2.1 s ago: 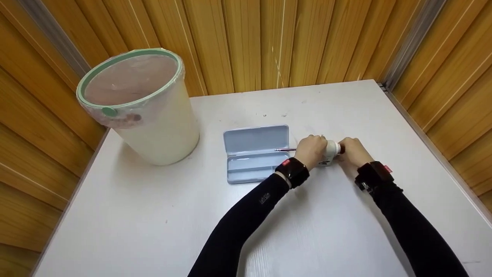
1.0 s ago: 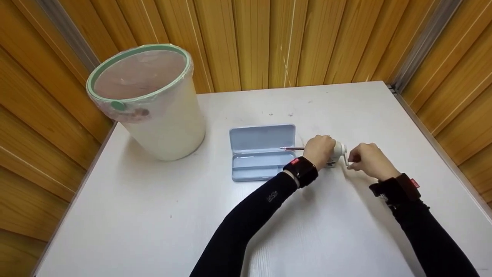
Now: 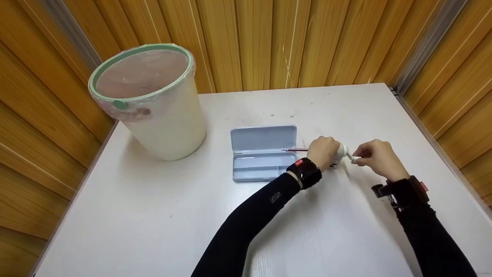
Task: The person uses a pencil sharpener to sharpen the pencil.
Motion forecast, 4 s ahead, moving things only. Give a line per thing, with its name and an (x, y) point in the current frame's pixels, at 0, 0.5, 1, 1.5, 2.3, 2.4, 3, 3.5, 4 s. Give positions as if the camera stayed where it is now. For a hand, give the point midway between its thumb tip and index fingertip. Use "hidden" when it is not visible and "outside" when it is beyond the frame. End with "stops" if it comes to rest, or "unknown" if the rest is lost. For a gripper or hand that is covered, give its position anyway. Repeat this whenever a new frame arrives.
right hand: (357, 162) (358, 157) (358, 151) (357, 144) (353, 137) (352, 137) (349, 138) (350, 150) (350, 156)

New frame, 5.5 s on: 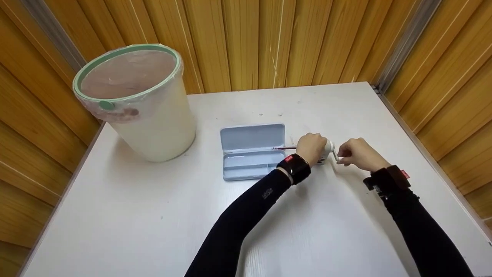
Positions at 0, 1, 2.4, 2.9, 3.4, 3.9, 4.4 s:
right hand: (343, 165) (345, 151) (337, 133) (334, 137) (336, 149) (335, 156) (337, 163)

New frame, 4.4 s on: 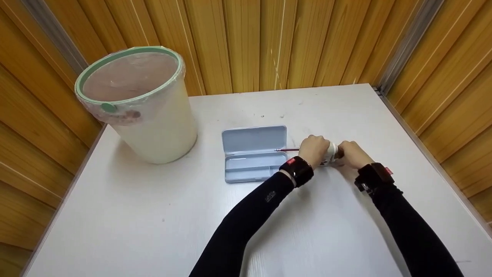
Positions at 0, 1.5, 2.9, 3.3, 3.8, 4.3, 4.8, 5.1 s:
right hand: (339, 165) (347, 154) (340, 135) (339, 135) (337, 137) (336, 143) (337, 153) (338, 157)

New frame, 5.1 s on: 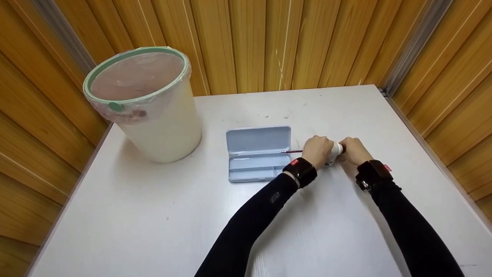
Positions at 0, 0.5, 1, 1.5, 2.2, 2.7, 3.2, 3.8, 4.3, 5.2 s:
right hand: (342, 158) (342, 167) (349, 168) (352, 155) (349, 141) (345, 137) (342, 140) (341, 157) (342, 165) (351, 157)

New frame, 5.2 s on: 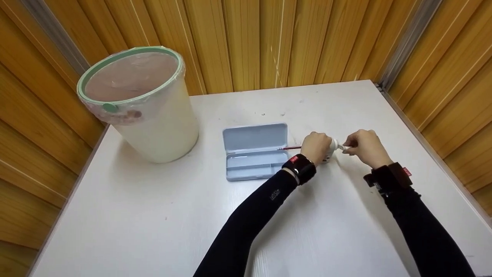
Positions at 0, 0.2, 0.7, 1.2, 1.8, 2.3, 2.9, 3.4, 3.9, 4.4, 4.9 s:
right hand: (348, 152) (348, 147) (340, 132) (338, 145) (339, 161) (348, 160) (348, 147) (345, 136) (339, 133) (339, 150) (339, 161)

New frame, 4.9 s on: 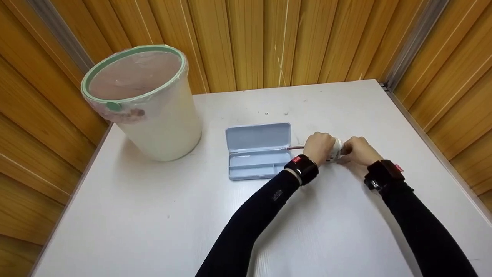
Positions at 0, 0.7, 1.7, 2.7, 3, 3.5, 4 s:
right hand: (343, 161) (353, 155) (347, 134) (342, 142) (342, 149) (343, 160) (350, 164)

